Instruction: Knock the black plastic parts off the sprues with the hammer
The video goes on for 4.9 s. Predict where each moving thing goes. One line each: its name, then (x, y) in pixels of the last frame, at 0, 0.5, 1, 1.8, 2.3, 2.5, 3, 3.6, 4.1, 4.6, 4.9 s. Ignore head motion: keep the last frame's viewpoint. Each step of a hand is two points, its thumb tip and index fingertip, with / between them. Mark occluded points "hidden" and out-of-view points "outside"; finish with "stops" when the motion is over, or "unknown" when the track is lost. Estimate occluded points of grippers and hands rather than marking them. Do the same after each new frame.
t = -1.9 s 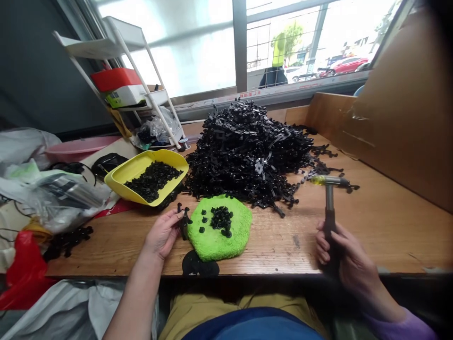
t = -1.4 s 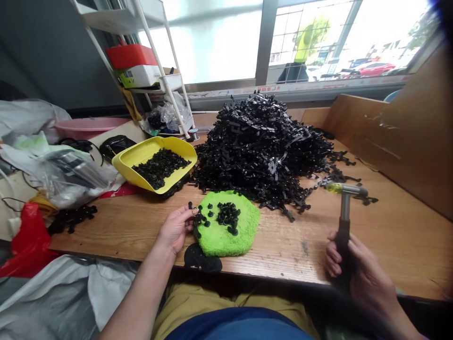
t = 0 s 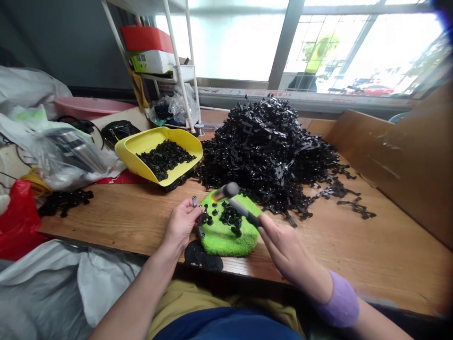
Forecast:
hammer with yellow tip and black handle: (251, 218) (250, 222) (266, 222) (247, 215) (248, 214) (271, 202) (264, 210) (250, 192) (255, 202) (290, 223) (287, 223)
black plastic sprue with parts: (201, 218) (201, 216) (210, 214) (207, 216) (208, 216) (204, 213) (208, 214) (206, 213) (203, 209) (217, 194) (219, 195)
left hand: (207, 206)/(198, 207) (209, 207)/(204, 207) (219, 209)/(215, 207) (220, 208)/(214, 210) (219, 209)/(216, 208) (216, 203)/(214, 206) (219, 203)/(217, 211) (217, 203)/(210, 215) (210, 198)/(208, 206) (216, 189)/(214, 187) (218, 190)/(215, 189)
right hand: (255, 230)/(262, 238) (260, 231)/(261, 240) (274, 229)/(270, 239) (259, 219)/(264, 226) (259, 219)/(264, 227) (276, 212)/(279, 224) (273, 217)/(272, 227) (255, 205)/(259, 215) (263, 208)/(267, 220) (303, 230)/(284, 227) (299, 231)/(282, 218)

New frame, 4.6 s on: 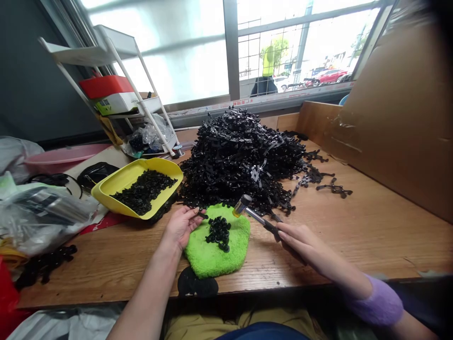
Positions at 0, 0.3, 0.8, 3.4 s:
hammer with yellow tip and black handle: (269, 227) (268, 227) (267, 228) (331, 236)
right hand: (280, 231)/(267, 232) (278, 233)/(264, 223) (277, 235)/(264, 225) (335, 239)/(329, 248)

